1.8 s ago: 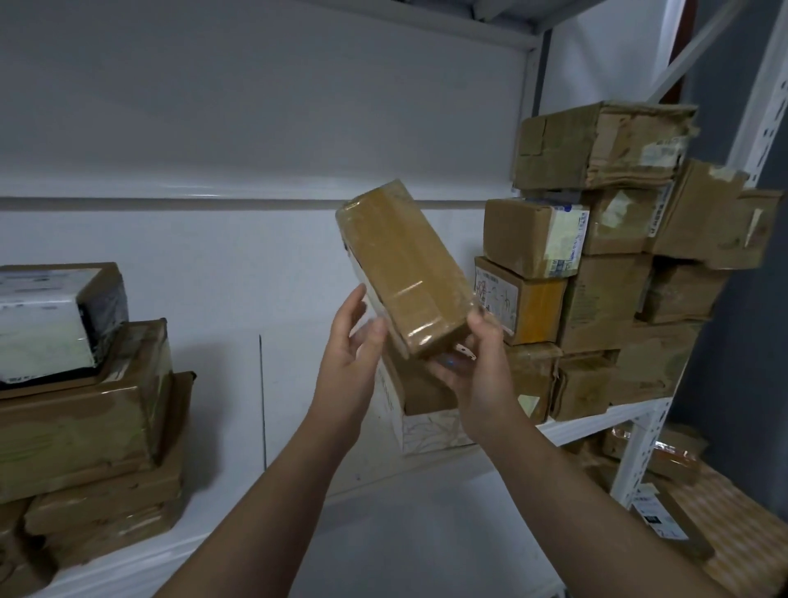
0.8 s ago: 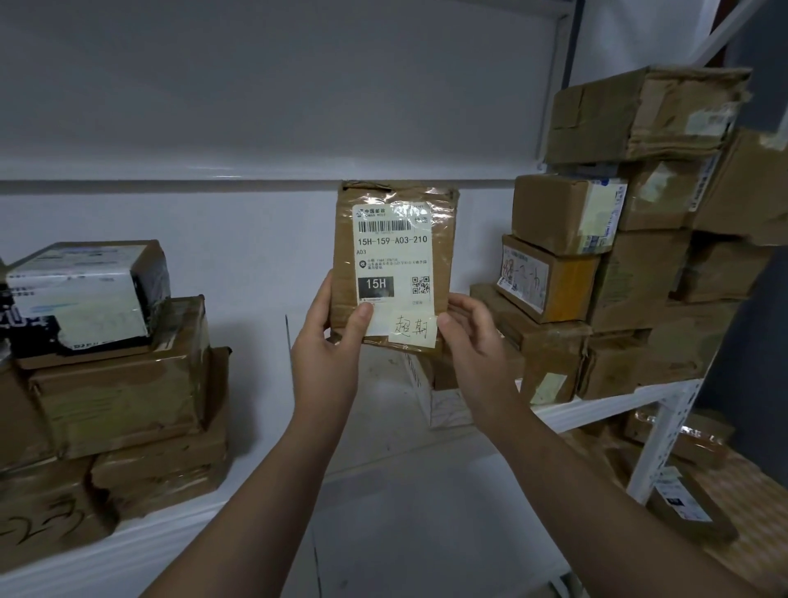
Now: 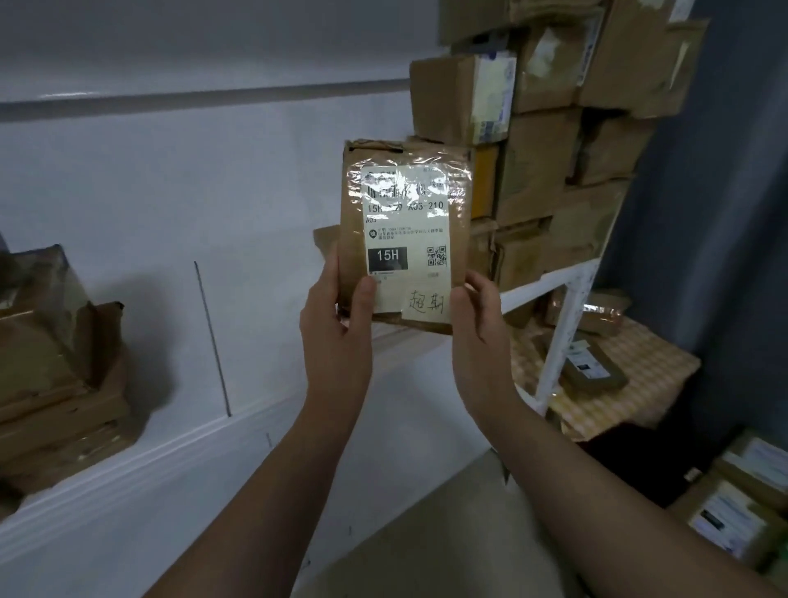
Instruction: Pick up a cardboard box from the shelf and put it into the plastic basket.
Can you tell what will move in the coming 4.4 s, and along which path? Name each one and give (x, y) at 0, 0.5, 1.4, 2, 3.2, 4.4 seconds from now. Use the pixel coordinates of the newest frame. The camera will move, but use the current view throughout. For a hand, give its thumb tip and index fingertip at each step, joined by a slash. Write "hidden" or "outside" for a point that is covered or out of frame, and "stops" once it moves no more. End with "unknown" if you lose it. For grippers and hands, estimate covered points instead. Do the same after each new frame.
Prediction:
brown box with cream 15H label: (405, 234) (768, 447) outside outside outside hidden
flat brown box with blue and white sticker: (326, 240) (326, 240) (326, 240) (326, 240) outside (438, 296)
left hand: (366, 276)/(351, 239) (717, 472)/(704, 439) outside outside outside (396, 326)/(379, 270)
right hand: (454, 291)/(454, 269) outside outside outside outside (446, 310)/(441, 274)

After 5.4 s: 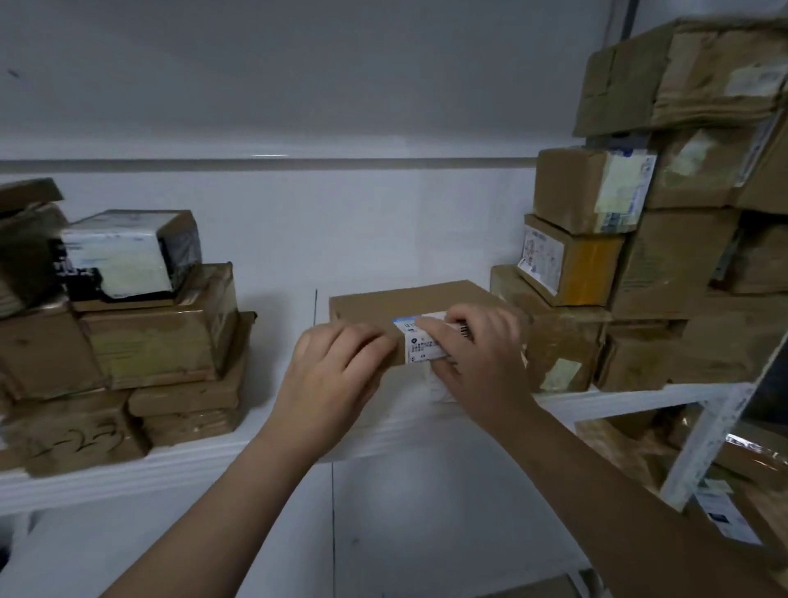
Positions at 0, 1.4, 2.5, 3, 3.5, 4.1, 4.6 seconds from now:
flat brown box with blue and white sticker: (358, 317) (289, 378) stops
white marbled box with 032 label: (472, 354) (472, 354) (472, 354) (472, 354) (455, 346) (437, 348) (427, 373)
left hand: (378, 356)/(385, 337) (332, 372)/(306, 304) (299, 403)/(314, 387) (437, 384)/(442, 366) (436, 356)/(425, 366) (434, 419)/(401, 352) (428, 415)/(374, 340)
right hand: (441, 347)/(426, 317) (379, 373)/(383, 335) (352, 394)/(348, 380) (498, 386)/(501, 361) (499, 371)/(495, 372) (464, 406)/(496, 365) (454, 422)/(487, 359)

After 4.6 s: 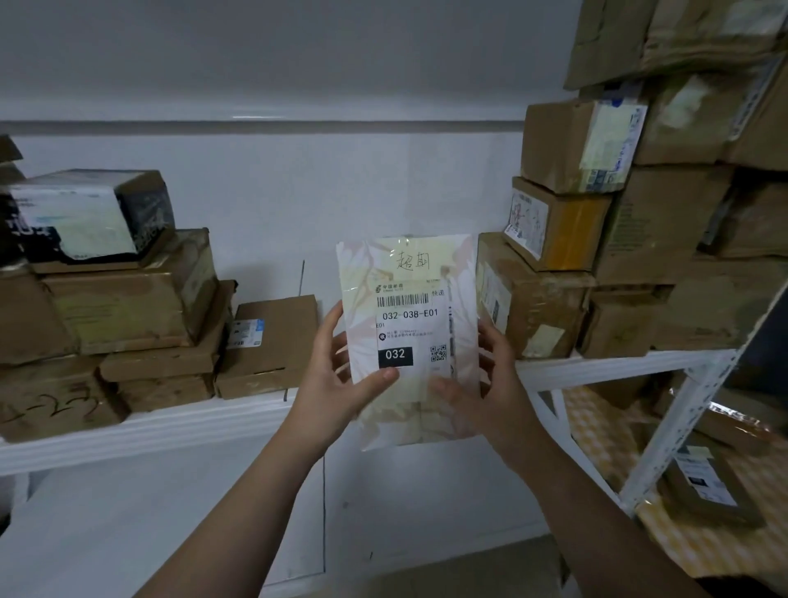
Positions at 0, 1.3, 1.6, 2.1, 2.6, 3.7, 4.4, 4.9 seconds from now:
white marbled box with 032 label: (410, 339) outside hidden hidden hidden outside hidden hidden
left hand: (402, 377)/(350, 303) outside unknown
right hand: (428, 384)/(466, 322) outside unknown

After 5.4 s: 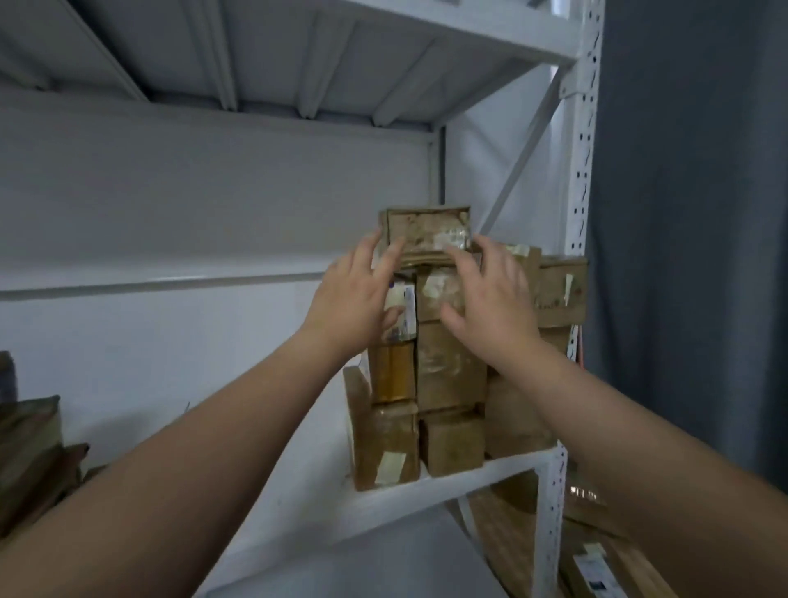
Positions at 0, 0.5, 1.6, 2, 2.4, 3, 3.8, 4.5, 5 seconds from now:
worn brown box with 010 label: (426, 232) (416, 209) (245, 332) (252, 372) (253, 391) (249, 407) (148, 466) (120, 460) (120, 460)
left hand: (405, 303)/(399, 230) (398, 273)/(398, 207) (204, 393)/(187, 315) (218, 426)/(209, 379) (202, 419)/(166, 338) (172, 442)/(152, 408) (59, 541)/(77, 498) (168, 421)/(174, 381) (362, 348)/(363, 281)
right hand: (440, 298)/(450, 241) (436, 230)/(463, 184) (252, 317)/(303, 305) (264, 355)/(287, 355) (257, 418)/(270, 355) (174, 480)/(247, 396) (130, 508)/(136, 465) (232, 399)/(250, 358) (394, 338)/(401, 295)

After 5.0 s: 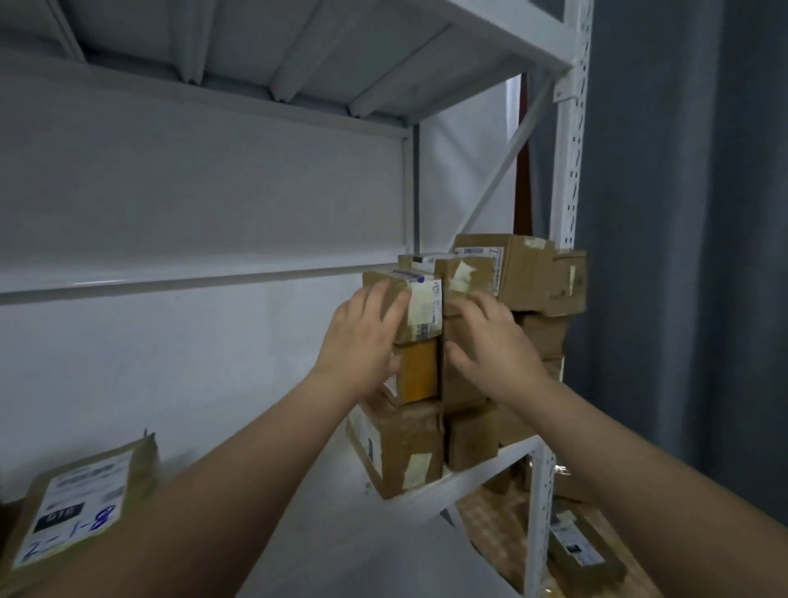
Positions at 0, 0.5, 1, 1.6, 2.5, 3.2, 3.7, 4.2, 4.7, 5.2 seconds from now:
small brown box marked 2-3-3: (408, 306) (404, 285) (386, 325) (326, 350) (98, 425) (37, 485) stops
long brown box with white 15H label: (458, 279) (458, 279) (458, 279) (458, 279) (458, 279) (458, 279) (458, 279) (458, 281) (447, 247) (425, 311)
left hand: (405, 351)/(406, 278) (406, 337)/(410, 273) (408, 380)/(355, 301) (307, 372)/(287, 349) (45, 513)/outside (93, 475)/(88, 433) (379, 369)/(374, 333) (472, 291)/(454, 248) (462, 312)/(451, 273) (398, 334)/(409, 255)
right hand: (446, 338)/(447, 292) (460, 311)/(459, 279) (422, 305)/(428, 287) (343, 363)/(377, 289) (70, 495)/(81, 428) (162, 448)/(159, 392) (432, 348)/(429, 321) (500, 308)/(501, 278) (492, 277)/(496, 268) (481, 333)/(487, 297)

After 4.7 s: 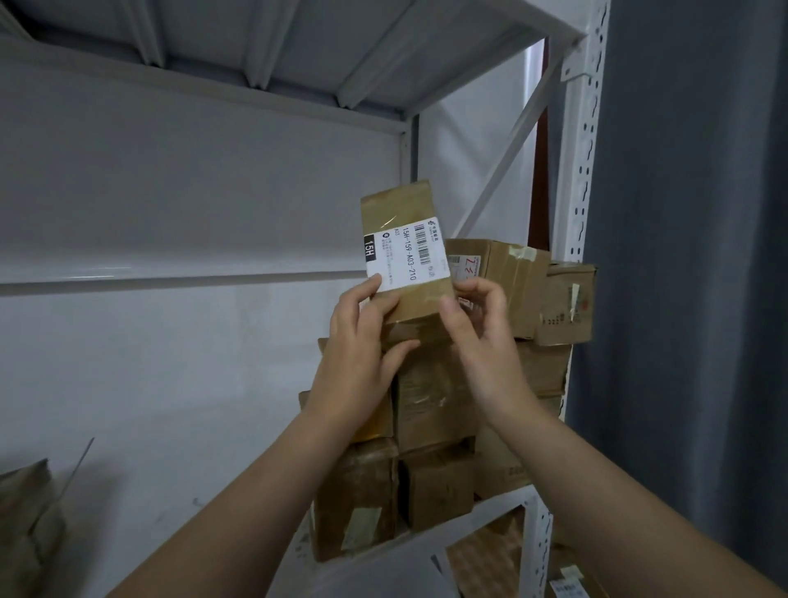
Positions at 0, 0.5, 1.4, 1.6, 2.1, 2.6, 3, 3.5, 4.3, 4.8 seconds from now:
long brown box with white 15H label: (406, 255) (380, 332) (214, 396) (167, 403) outside outside outside stops
orange-taped box with red writing: (374, 419) (374, 419) (374, 419) (374, 419) (374, 419) (374, 419) (374, 419) (345, 388) (259, 383) (235, 395)
left hand: (413, 339)/(395, 289) (327, 364)/(327, 264) (28, 395)/outside outside outside outside (80, 496)/(116, 451) (280, 452)/(293, 424) (231, 441)/(190, 373) (195, 432)/(160, 374)
right hand: (436, 299)/(449, 285) (413, 377)/(425, 326) (136, 434)/(231, 314) (42, 495)/(118, 348) outside outside (203, 464)/(226, 416) (327, 411)/(358, 362) (295, 415)/(315, 403) (234, 435)/(265, 379)

